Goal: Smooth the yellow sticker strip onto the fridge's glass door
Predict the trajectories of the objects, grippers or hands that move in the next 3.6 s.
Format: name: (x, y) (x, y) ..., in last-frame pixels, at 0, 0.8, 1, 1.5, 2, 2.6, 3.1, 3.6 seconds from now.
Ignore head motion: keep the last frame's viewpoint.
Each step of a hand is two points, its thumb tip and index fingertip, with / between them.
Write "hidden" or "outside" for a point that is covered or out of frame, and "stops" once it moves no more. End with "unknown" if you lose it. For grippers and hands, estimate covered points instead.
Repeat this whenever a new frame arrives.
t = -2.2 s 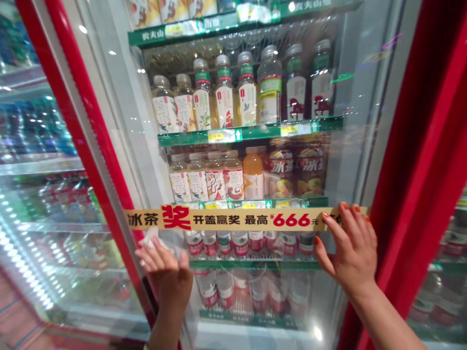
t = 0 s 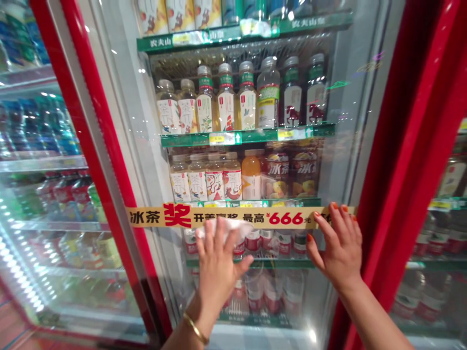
white wiping tissue: (225, 231) (206, 249) (195, 206) (159, 217) (178, 216) (154, 224) (250, 256) (241, 220)
left hand: (242, 253)/(228, 227) (230, 264)/(224, 241) (228, 230)/(204, 205) (199, 237)/(175, 218) (206, 239)/(182, 219) (188, 236)/(159, 223) (271, 290)/(259, 251) (278, 249)/(249, 215)

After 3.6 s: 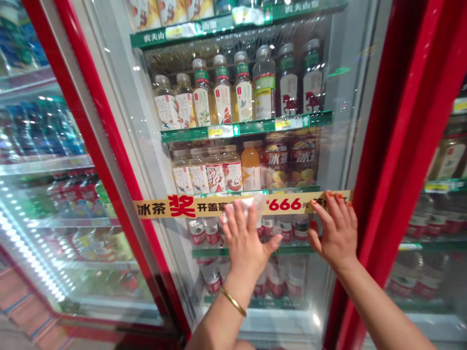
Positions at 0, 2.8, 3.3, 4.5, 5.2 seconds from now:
white wiping tissue: (242, 209) (319, 252) (338, 184) (254, 189) (343, 173)
left hand: (279, 234)/(250, 204) (213, 236)/(202, 217) (215, 231)/(205, 215) stops
right hand: (309, 221)/(313, 201) (294, 251)/(319, 233) (293, 202)/(315, 174) (248, 225)/(224, 209) (303, 192)/(322, 162)

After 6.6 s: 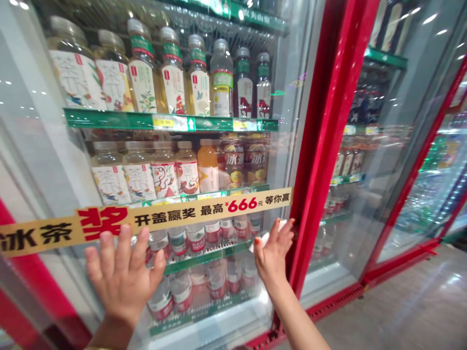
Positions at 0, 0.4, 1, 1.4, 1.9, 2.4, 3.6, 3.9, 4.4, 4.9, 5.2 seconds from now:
white wiping tissue: (270, 238) (270, 238) (265, 192) (281, 177) (273, 157) (243, 140) (242, 263) (263, 232) (258, 222) (261, 222) (243, 287)
left hand: (162, 248)/(145, 233) (162, 247)/(144, 232) (162, 248)/(143, 234) (162, 247)/(146, 231) (141, 266)/(125, 253) (143, 266)/(129, 251) (142, 266)/(131, 253) (141, 268)/(129, 253) (132, 280)/(128, 256) (131, 276)/(125, 250) (159, 270)/(135, 244)
right hand: (253, 238)/(274, 222) (245, 241)/(254, 221) (232, 211)/(243, 186) (253, 192)/(266, 168) (237, 178)/(247, 148) (197, 160)/(212, 124) (212, 284)/(203, 272) (233, 244)/(247, 223) (230, 240)/(241, 218) (234, 253)/(237, 227) (245, 295)/(230, 310)

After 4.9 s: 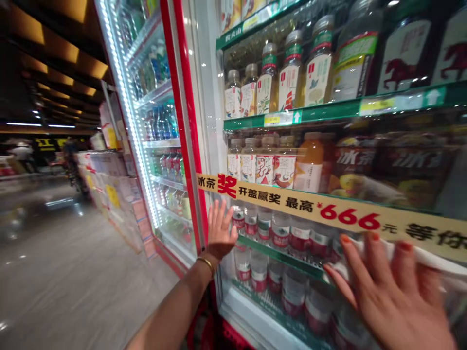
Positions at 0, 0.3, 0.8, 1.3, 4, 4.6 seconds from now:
white wiping tissue: (390, 262) (324, 323) (320, 298) outside (183, 222) (102, 330)
red-framed glass fridge door with yellow sticker strip: (296, 165) (296, 165) (296, 165) (283, 140) hidden outside
left hand: (232, 227)/(233, 208) (246, 232)/(238, 205) outside/(450, 190) outside unknown
right hand: (321, 273)/(333, 243) (326, 336)/(297, 324) (317, 326)/(285, 294) outside (152, 244)/(169, 213) outside/(58, 327)

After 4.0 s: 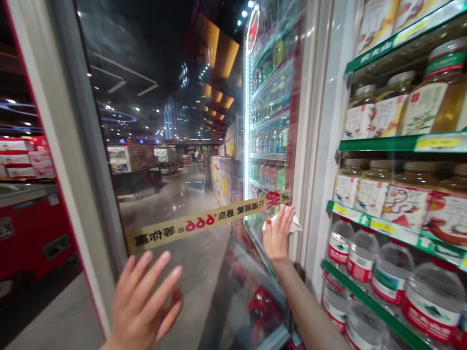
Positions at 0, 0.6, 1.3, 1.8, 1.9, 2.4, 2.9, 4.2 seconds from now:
white wiping tissue: (285, 224) (235, 262) (289, 180) (266, 162) (214, 182) (216, 174) (189, 161) (267, 191)
red-framed glass fridge door with yellow sticker strip: hidden (198, 170) (193, 170) (201, 165) (201, 164) (202, 162) (204, 161) (203, 168)
right hand: (261, 229)/(277, 213) (219, 272)/(225, 247) (263, 184)/(282, 166) (241, 170)/(254, 148) (206, 195)/(205, 167) (205, 191)/(203, 161) (179, 181)/(169, 149) (244, 201)/(254, 181)

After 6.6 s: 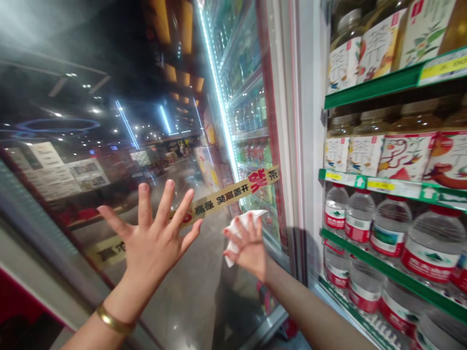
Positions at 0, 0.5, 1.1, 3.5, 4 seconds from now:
white wiping tissue: (242, 231) (272, 189) (197, 153) (240, 256) (232, 266)
red-framed glass fridge door with yellow sticker strip: (182, 165) (166, 162) (163, 162) hidden hidden
left hand: (200, 222)/(193, 193) (195, 225)/(186, 196) (171, 242)/(131, 226) unknown
right hand: (226, 237)/(226, 218) (245, 204)/(251, 183) (182, 191)/(170, 163) (226, 257)/(235, 242) (219, 268)/(233, 250)

